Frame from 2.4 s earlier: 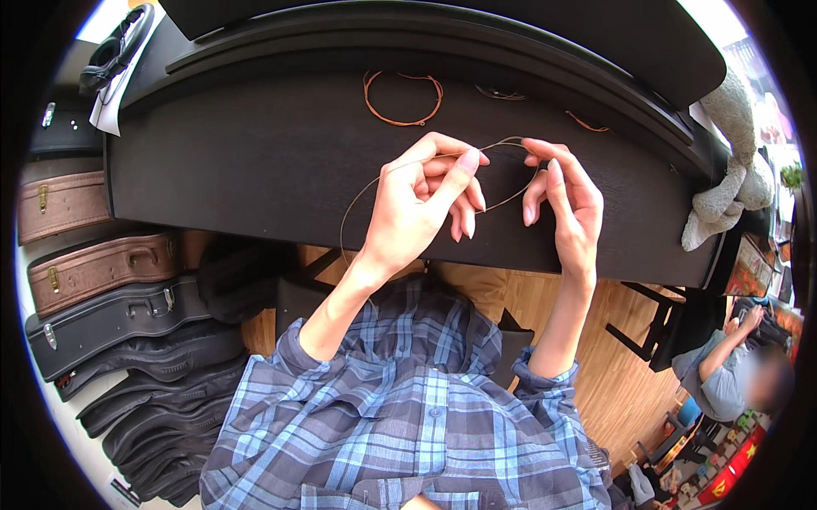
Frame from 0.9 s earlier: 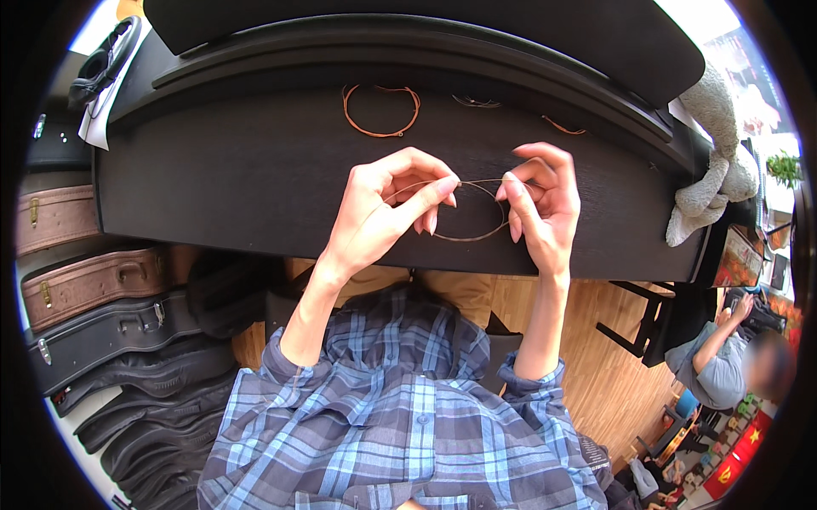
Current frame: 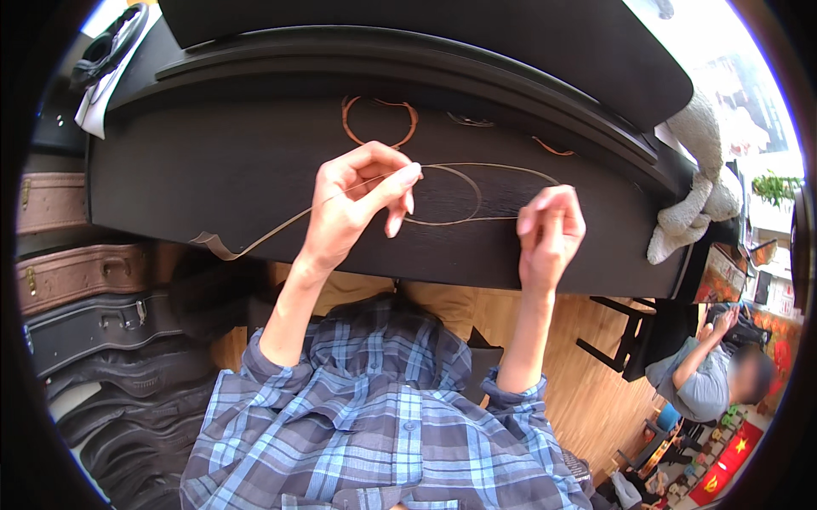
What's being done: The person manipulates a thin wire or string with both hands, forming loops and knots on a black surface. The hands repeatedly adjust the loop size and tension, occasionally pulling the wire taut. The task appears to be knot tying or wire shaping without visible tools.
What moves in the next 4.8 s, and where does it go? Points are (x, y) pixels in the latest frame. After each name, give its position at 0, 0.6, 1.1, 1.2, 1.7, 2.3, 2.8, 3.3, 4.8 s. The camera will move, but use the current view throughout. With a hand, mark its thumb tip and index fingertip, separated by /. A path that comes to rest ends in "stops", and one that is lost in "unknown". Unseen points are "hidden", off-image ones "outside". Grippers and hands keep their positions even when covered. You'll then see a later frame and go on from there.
thin bronze guitar string: (460, 222) (453, 244) (448, 248) (450, 244) (428, 261) (432, 261) (440, 265) (427, 240) (427, 217)
left hand: (410, 173)/(413, 176) (426, 185)/(424, 191) (427, 183)/(427, 188) (421, 178)/(422, 182) (430, 185)/(424, 186) (433, 185)/(426, 188) (441, 196)/(433, 196) (405, 157)/(406, 164) (366, 142)/(380, 150)
right hand: (562, 194)/(534, 205) (556, 197)/(596, 172) (542, 188)/(532, 201) (569, 193)/(552, 206) (484, 198)/(537, 169) (511, 182)/(522, 160) (458, 207)/(465, 202) (464, 211)/(479, 208) (458, 206)/(500, 213)

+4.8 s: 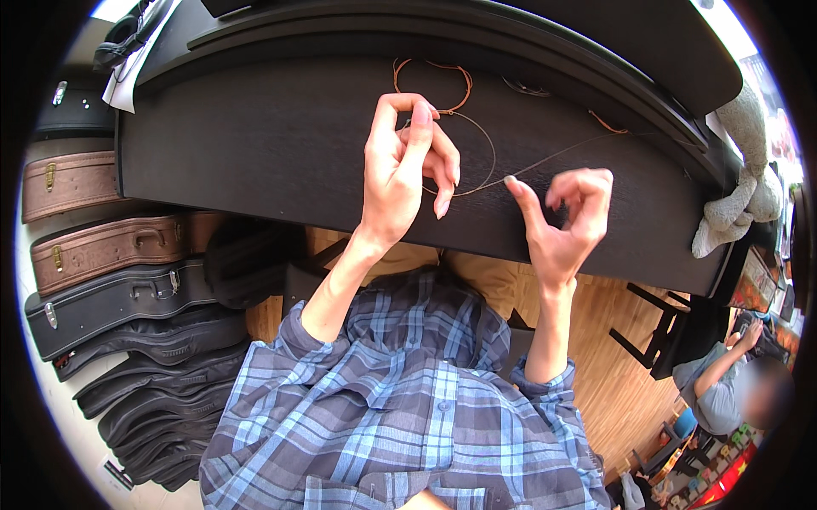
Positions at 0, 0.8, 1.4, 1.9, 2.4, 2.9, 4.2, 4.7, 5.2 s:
thin bronze guitar string: (480, 187) (508, 188) (500, 205) (509, 208) (503, 215) (504, 214) (506, 235) (538, 207) (520, 215)
left hand: (416, 106)/(431, 115) (430, 107)/(438, 113) (461, 125)/(466, 137) (480, 145)/(480, 157) (493, 151)/(483, 151) (495, 154)/(482, 151) (500, 166)/(497, 166) (491, 155)/(497, 159) (499, 162)/(500, 162)
right hand: (511, 179)/(554, 189) (552, 188)/(555, 178) (505, 207)/(517, 195) (513, 181)/(528, 184) (513, 183)/(527, 188) (517, 184)/(544, 166) (539, 179)/(538, 165) (647, 201)/(623, 209) (548, 167)/(548, 134)

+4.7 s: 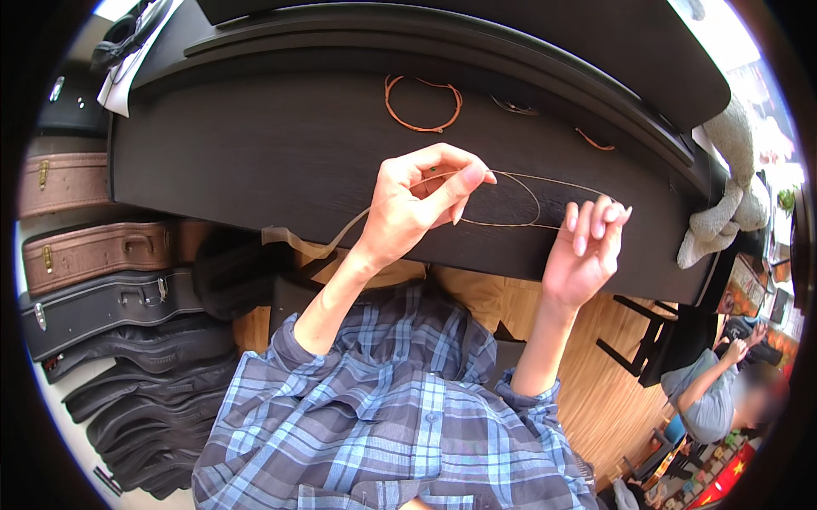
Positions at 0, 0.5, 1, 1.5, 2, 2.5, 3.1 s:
thin bronze guitar string: (523, 224) (506, 232) (505, 239) (507, 226) (510, 218) (472, 248) (480, 221)
left hand: (479, 174)/(485, 178) (486, 180)/(488, 180) (485, 175)/(481, 174) (475, 169)/(471, 164) (460, 153)/(458, 157) (465, 153)/(457, 158) (428, 132)/(428, 127)
right hand: (631, 217)/(607, 225) (534, 184)/(535, 153) (543, 184)/(548, 190) (595, 177)/(598, 185) (605, 182)/(605, 191) (645, 203)/(637, 192) (515, 228)/(510, 218)

